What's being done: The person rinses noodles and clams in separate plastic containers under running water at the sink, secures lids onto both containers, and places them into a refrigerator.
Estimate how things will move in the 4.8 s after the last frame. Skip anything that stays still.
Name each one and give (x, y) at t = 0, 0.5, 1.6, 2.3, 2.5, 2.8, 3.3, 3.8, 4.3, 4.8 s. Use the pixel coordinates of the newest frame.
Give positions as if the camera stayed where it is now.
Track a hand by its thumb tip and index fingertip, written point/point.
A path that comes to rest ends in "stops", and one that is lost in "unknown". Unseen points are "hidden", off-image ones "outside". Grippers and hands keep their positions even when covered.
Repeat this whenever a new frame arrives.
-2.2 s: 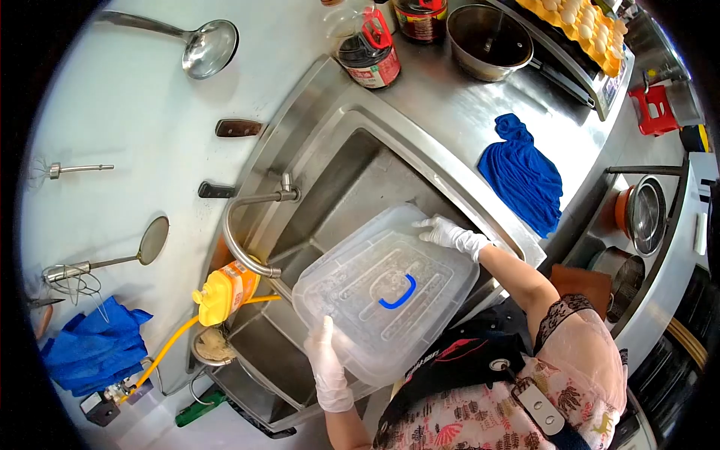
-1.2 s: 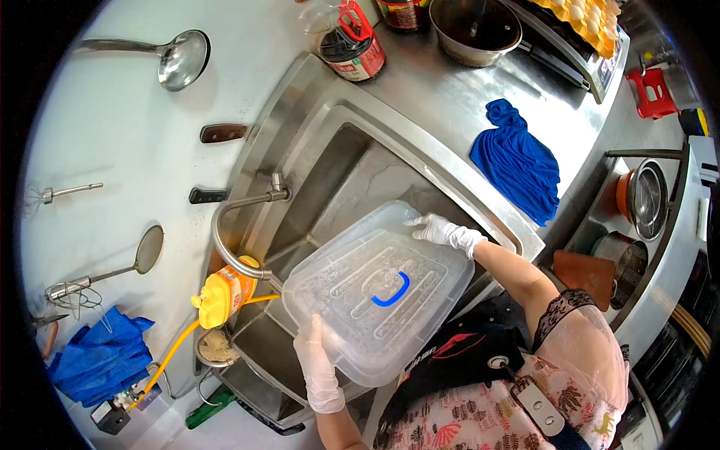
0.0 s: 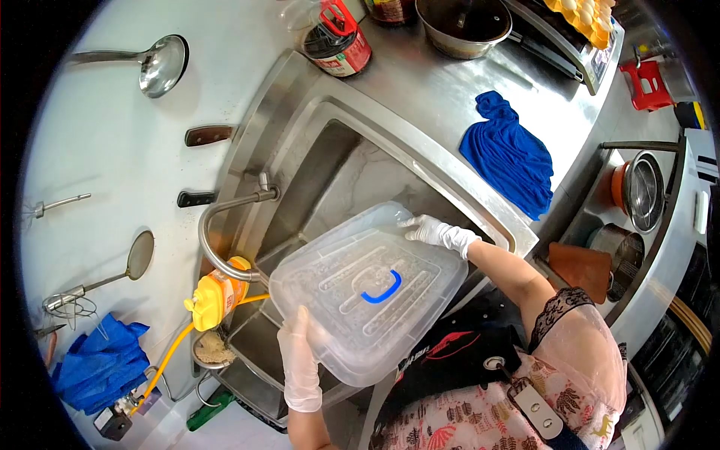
large translucent plastic tub: (369, 295) (367, 294) (366, 297) (347, 332) (339, 344) (332, 356) (335, 356) (337, 363) (338, 372) (340, 379)
clear lid with blue handle: (369, 291) (368, 289) (367, 293) (350, 327) (342, 338) (335, 350) (339, 349) (340, 355) (341, 364) (346, 370)
left hand: (300, 308)/(314, 307) (300, 301)/(315, 304) (300, 304)/(312, 302) (277, 341)/(293, 344) (265, 355)/(280, 358) (253, 362)/(270, 366) (257, 358)/(273, 368) (258, 365)/(273, 368) (259, 376)/(275, 381) (269, 386)/(283, 389)
right hand: (407, 238)/(398, 226) (407, 238)/(399, 227) (405, 242)/(396, 232) (389, 265)/(380, 256) (380, 275)/(370, 266) (374, 291)/(364, 283) (377, 291)/(368, 283) (375, 301)/(366, 294) (377, 307)/(368, 301) (379, 314)/(368, 308)

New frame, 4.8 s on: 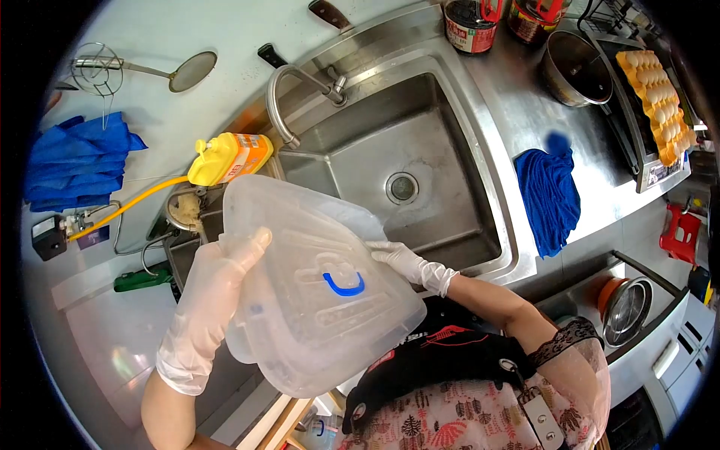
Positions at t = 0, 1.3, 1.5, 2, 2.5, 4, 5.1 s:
large translucent plastic tub: (313, 288) (306, 295) (306, 294) (303, 292) (303, 292) (310, 298) (382, 197)
clear lid with blue handle: (324, 282) (325, 291) (325, 291) (330, 291) (334, 288) (334, 294) (358, 221)
left hand: (264, 230)/(269, 250) (285, 231)/(286, 244) (286, 232)/(286, 247) (300, 231)/(290, 240) (310, 223)/(300, 231) (284, 238)/(283, 251) (312, 239)/(319, 233)
right hand: (372, 255)/(363, 246) (365, 264)/(355, 257) (365, 265)/(353, 258) (362, 269)/(351, 262) (361, 268)/(350, 261) (374, 263)/(363, 257) (397, 142)/(402, 129)

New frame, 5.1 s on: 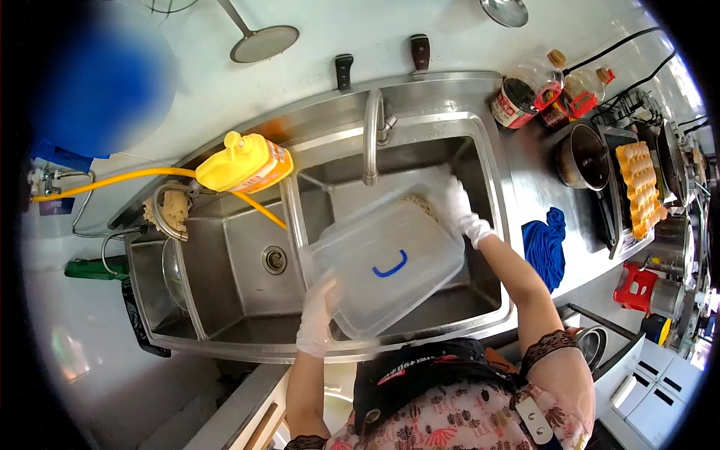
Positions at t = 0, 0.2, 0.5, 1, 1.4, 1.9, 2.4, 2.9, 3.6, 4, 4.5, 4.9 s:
clear lid with blue handle: (384, 265) (355, 283) (225, 332) hidden hidden hidden (233, 364) (229, 367) (224, 369) (228, 369) stops
bunch of pale noodles: (419, 208) (410, 225) (410, 225) (410, 225) (410, 225) (402, 229) (382, 243) (378, 248) (384, 242) (383, 241) (373, 247) (368, 251)
left hand: (334, 278)/(336, 271) (302, 320)/(300, 306) (231, 386)/(232, 375) unknown
right hand: (429, 194)/(434, 182) (407, 119)/(409, 124) (388, 108)/(395, 122) (386, 106)/(397, 116) (409, 123)/(403, 123) (403, 233)/(417, 206) (368, 255)/(364, 249) (398, 220)/(400, 207) (388, 263)/(383, 254) (380, 265)/(371, 243) (387, 247)/(380, 236) (400, 265)/(386, 247)

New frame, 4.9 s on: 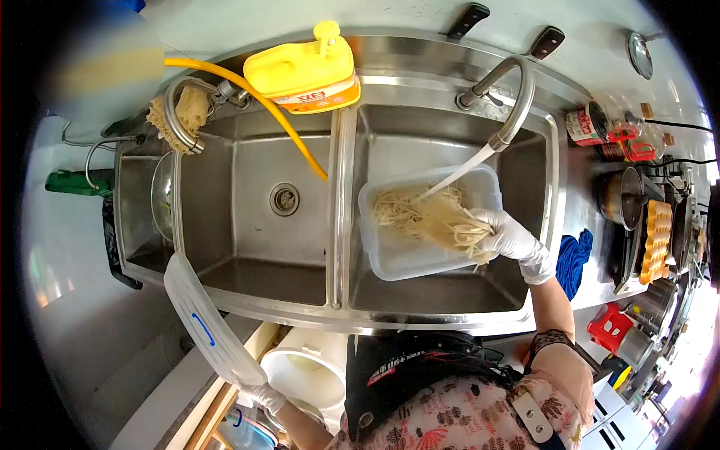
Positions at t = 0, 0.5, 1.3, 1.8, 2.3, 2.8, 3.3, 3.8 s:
bunch of pale noodles: (436, 219) (423, 212) (437, 217) (417, 218) (417, 217) (429, 217) (466, 253) (423, 217)
right hand: (470, 245)/(455, 220) (408, 230)/(394, 218) (473, 235)/(463, 217) (432, 232)/(419, 209) (419, 228)/(413, 210) (458, 238)/(453, 222) (490, 292)/(485, 258) (456, 219)/(455, 213)

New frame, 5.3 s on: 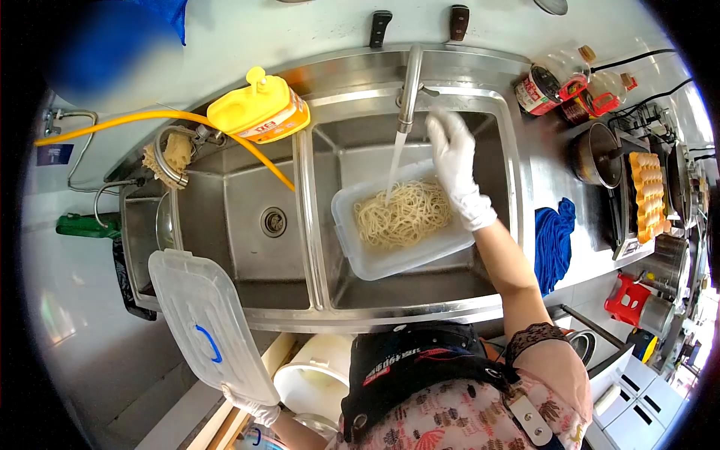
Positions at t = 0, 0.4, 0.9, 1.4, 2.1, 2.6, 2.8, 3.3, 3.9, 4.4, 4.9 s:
clear lid with blue handle: (212, 330) (220, 315) (219, 314) (216, 320) (216, 314) (250, 306) (251, 302) (246, 307) (258, 290) (317, 287) (415, 222)
bunch of pale noodles: (402, 215) (402, 215) (402, 215) (398, 212) (402, 209) (403, 211) (402, 212) (404, 211) (410, 201) (410, 201) hidden
steel gooseneck faucet with lever: (414, 67) (432, 64) (422, 62) (422, 62) (422, 62) (422, 62) (422, 62) (422, 62) (419, 63) (418, 64) (402, 56)
left hand: (223, 385)/(225, 368) (227, 375)/(232, 357) (227, 372)/(233, 355) (225, 374)/(228, 360) (223, 372)/(230, 357) (229, 368)/(235, 349) (231, 366)/(236, 347) (235, 368)/(241, 352) (231, 356)/(237, 337) (253, 343)/(255, 327) (360, 248)/(362, 248)
right hand: (425, 126)/(434, 109) (421, 68)/(429, 43) (446, 150)/(443, 148) (400, 217)/(390, 210) (393, 246)/(379, 240) (431, 223)/(429, 222) (431, 221)/(434, 222) (427, 236)/(426, 229) (441, 100)/(429, 81) (431, 86)/(421, 80) (419, 74)/(419, 75)

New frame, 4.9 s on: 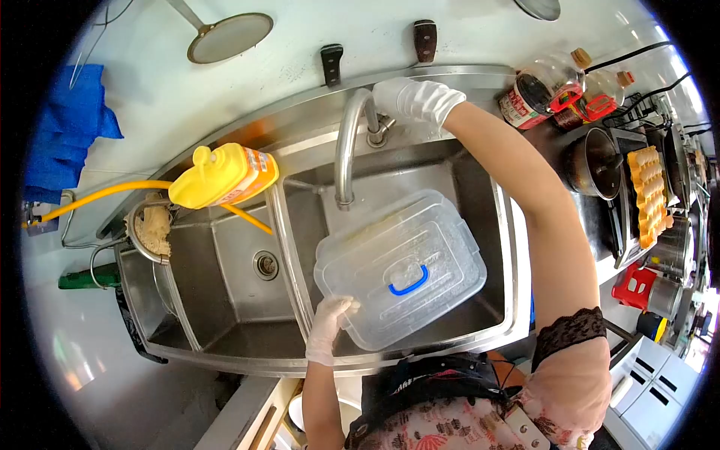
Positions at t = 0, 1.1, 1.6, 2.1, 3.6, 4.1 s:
large translucent plastic tub: (394, 259) (396, 258) (394, 254) (421, 299) (565, 267) (565, 267)
clear lid with blue handle: (401, 271) (394, 257) (391, 253) (416, 293) (574, 270) (574, 270)
left hand: (347, 302)/(350, 300) (341, 287)/(337, 283) (339, 287)/(328, 287) (326, 353)/(334, 344) (658, 351)/(665, 338) (635, 379)/(634, 376)
right hand: (386, 109)/(386, 110) (449, 224)/(459, 218) (449, 222)/(459, 221) (531, 278)/(526, 264) (607, 396)/(604, 392) (603, 414)/(601, 412)

